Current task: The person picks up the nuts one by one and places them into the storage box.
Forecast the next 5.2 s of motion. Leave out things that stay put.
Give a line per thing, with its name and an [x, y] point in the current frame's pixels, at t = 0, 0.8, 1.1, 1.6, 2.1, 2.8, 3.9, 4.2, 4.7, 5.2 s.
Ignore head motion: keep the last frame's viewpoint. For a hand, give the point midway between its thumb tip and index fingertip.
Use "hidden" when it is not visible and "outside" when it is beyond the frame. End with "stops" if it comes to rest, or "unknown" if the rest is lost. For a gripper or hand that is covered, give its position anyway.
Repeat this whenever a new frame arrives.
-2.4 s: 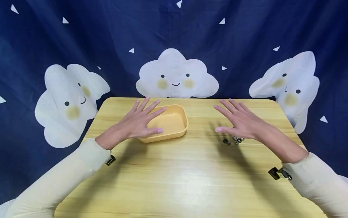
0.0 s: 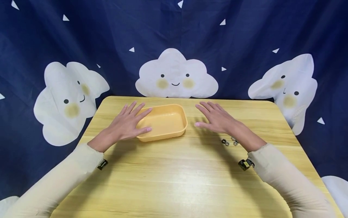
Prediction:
left hand: [149, 119] [144, 119] [142, 119] [139, 120] [137, 122] [135, 122] [132, 128] [132, 129] [132, 128] [137, 128]
right hand: [195, 115] [189, 113] [188, 113] [185, 114] [182, 115] [182, 114] [185, 120] [184, 120] [185, 121] [191, 123]

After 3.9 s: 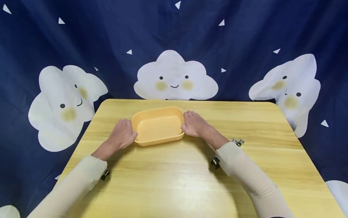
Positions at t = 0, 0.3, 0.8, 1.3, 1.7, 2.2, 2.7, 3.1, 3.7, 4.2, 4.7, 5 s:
orange plastic storage box: [158, 126] [158, 126] [159, 126] [164, 126] [167, 127] [171, 128] [176, 129] [179, 129] [183, 129] [186, 130] stops
left hand: [130, 131] [130, 132] [131, 132] [135, 131] [139, 131] [143, 131] [148, 132] [150, 132] [154, 131] [158, 131] stops
right hand: [184, 123] [184, 123] [185, 124] [190, 126] [193, 127] [198, 128] [204, 129] [207, 131] [212, 132] [215, 133] [217, 133] [218, 133]

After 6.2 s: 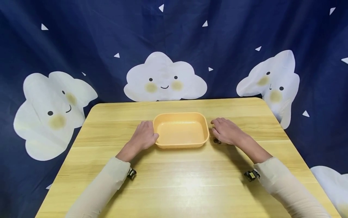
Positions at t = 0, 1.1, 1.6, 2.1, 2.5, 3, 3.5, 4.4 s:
right hand: [212, 125] [223, 131] [224, 134] [224, 137] [224, 138] [224, 137] [225, 138] [222, 137]

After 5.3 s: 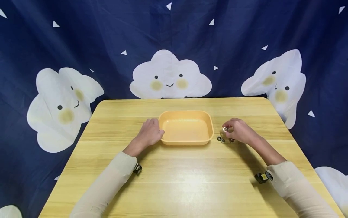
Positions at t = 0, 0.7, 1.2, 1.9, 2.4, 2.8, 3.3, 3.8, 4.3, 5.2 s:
silver metal nut: [225, 129] [220, 124] [216, 121] [211, 119] [206, 117] [203, 116] [197, 116] [190, 116] [188, 117] [180, 120]
right hand: [224, 131] [219, 124] [215, 121] [210, 119] [206, 117] [202, 116] [196, 117] [189, 118] [187, 119] [181, 123]

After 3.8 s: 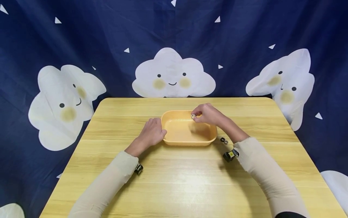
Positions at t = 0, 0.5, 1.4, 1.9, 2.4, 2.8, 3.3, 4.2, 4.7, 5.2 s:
silver metal nut: [194, 116] [191, 117] [183, 120] [179, 123] [173, 125] stops
right hand: [192, 118] [190, 119] [184, 123] [179, 126] [176, 128] [175, 125] [175, 125] [175, 126] [175, 122] [182, 120]

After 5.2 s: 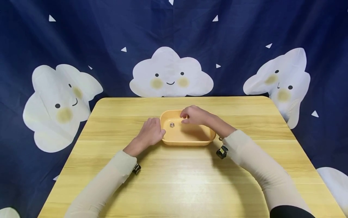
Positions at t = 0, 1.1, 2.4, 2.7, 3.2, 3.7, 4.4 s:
right hand: [181, 120] [192, 123] [216, 122] [220, 124] [222, 128] [221, 132] [220, 139]

